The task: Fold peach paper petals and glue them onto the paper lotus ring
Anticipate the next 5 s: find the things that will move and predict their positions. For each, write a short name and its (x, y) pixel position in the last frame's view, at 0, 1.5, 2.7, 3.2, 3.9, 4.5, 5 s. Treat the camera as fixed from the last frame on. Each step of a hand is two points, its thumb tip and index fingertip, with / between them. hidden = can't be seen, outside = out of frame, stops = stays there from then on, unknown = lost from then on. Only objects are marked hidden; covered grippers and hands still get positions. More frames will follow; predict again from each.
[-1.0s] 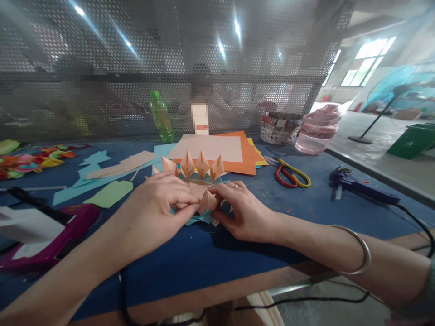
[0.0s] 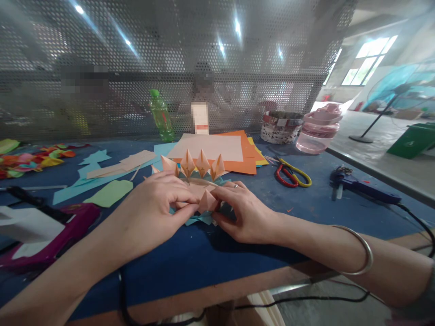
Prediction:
left hand: (202, 204)/(204, 212) (208, 206)/(207, 212) (190, 179)/(193, 181) (189, 177)/(191, 180) (188, 179)/(189, 180) (167, 162)/(173, 161) (157, 155)/(165, 152)
right hand: (220, 216)/(215, 211) (221, 216)/(214, 214) (207, 213)/(218, 216) (205, 220)/(215, 213) (205, 252)/(204, 202) (224, 179)/(226, 185) (231, 167)/(235, 173)

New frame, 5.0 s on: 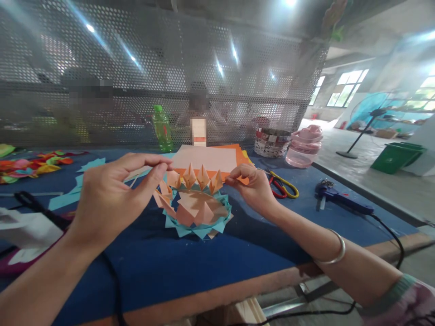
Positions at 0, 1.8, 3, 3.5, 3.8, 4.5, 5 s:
peach and blue paper lotus ring: (195, 204) (195, 204) (204, 176) (211, 168) (214, 166) stops
right hand: (226, 178)/(230, 184) (275, 155)/(271, 146) (237, 177)/(230, 177) (239, 171)/(233, 172) (242, 169)/(240, 165) (216, 210)/(213, 207) (218, 206)/(212, 200)

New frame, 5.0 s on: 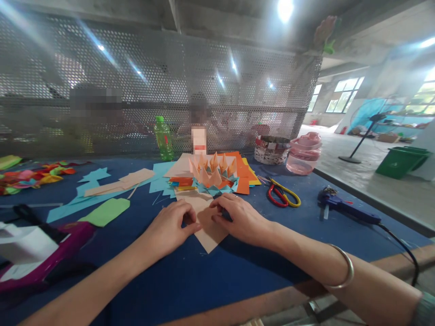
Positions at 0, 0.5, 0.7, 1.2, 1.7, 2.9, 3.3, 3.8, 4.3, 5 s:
small peach paper sheet: (207, 226) (208, 228) (208, 228) (205, 220) (203, 221) (203, 205) (203, 207) (204, 208) (203, 212) (201, 214)
left hand: (199, 223)/(194, 222) (201, 224)/(198, 219) (202, 223)/(197, 224) (204, 213)/(202, 211) (205, 215)/(206, 215) (207, 213)/(208, 199) (204, 208)/(208, 204) (205, 210)/(209, 207) (210, 220)/(209, 217) (208, 225)/(209, 217)
right hand: (217, 216)/(211, 210) (219, 222)/(212, 208) (217, 222)/(212, 206) (213, 214)/(210, 199) (217, 206)/(212, 194) (215, 198)/(225, 204) (214, 198)/(224, 194) (207, 211)/(212, 211) (206, 217)/(212, 216) (204, 226)/(210, 207)

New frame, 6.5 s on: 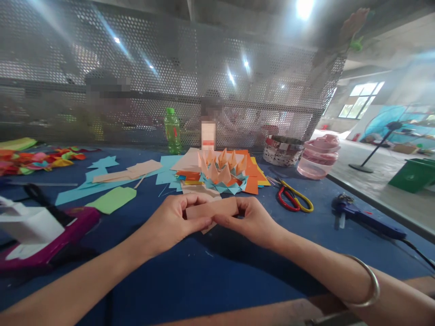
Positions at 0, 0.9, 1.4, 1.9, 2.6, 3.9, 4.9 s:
small peach paper sheet: (211, 210) (214, 203) (219, 196) (211, 201) (203, 191) (193, 190) (183, 185)
red and yellow scissors: (290, 194) (290, 194) (290, 194) (290, 194) (290, 194) (290, 194) (285, 176)
left hand: (216, 221)/(216, 214) (208, 214)/(205, 202) (207, 202)/(202, 197) unknown
right hand: (214, 218)/(215, 218) (217, 208)/(223, 212) (221, 201)/(224, 203) (223, 204)/(218, 206) (219, 206)/(218, 218) (234, 194)/(235, 204) (289, 180)/(292, 170)

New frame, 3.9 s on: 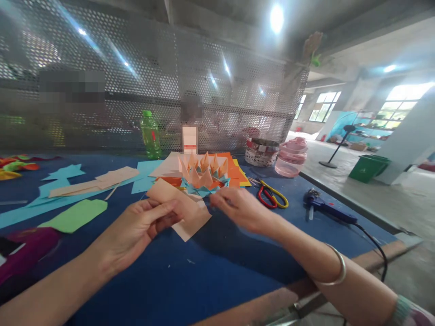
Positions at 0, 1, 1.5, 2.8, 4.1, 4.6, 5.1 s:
small peach paper sheet: (173, 198) (161, 194) (160, 194) stops
red and yellow scissors: (268, 193) (264, 177) (210, 219) stops
left hand: (177, 205)/(181, 205) (175, 202)/(175, 195) (175, 199)/(176, 194) (176, 205)/(179, 196) stops
right hand: (215, 199)/(218, 208) (267, 181)/(270, 172) (194, 230)/(201, 207) (196, 236)/(204, 213) (194, 239)/(204, 215) (196, 234)/(206, 215) (195, 234)/(205, 216)

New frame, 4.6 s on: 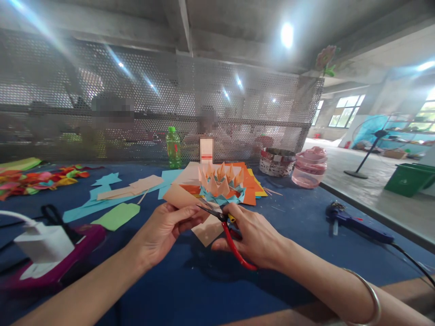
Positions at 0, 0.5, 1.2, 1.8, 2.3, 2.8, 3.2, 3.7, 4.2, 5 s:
small peach paper sheet: (184, 199) (184, 200) (185, 200) (186, 201) (186, 202) (186, 201) (190, 205) (193, 205) (197, 198) (203, 205)
red and yellow scissors: (229, 226) (230, 227) (230, 227) (230, 228) (230, 228) (230, 229) (270, 186) (281, 207) stops
left hand: (199, 209)/(203, 202) (199, 209)/(202, 203) (200, 210)/(203, 205) (204, 212)/(207, 207) (205, 212)/(205, 203) (203, 211)/(206, 204) (198, 204)/(203, 202) (197, 202)/(203, 203) (192, 195)/(195, 197) (207, 210)/(204, 209)
right hand: (217, 238)/(225, 221) (216, 238)/(224, 222) (217, 237)/(225, 222) (215, 241)/(226, 223) (214, 242)/(226, 223) (213, 248)/(223, 222) (265, 185)/(269, 184) (249, 191)/(247, 189) (213, 206)/(217, 210) (212, 215)/(217, 218)

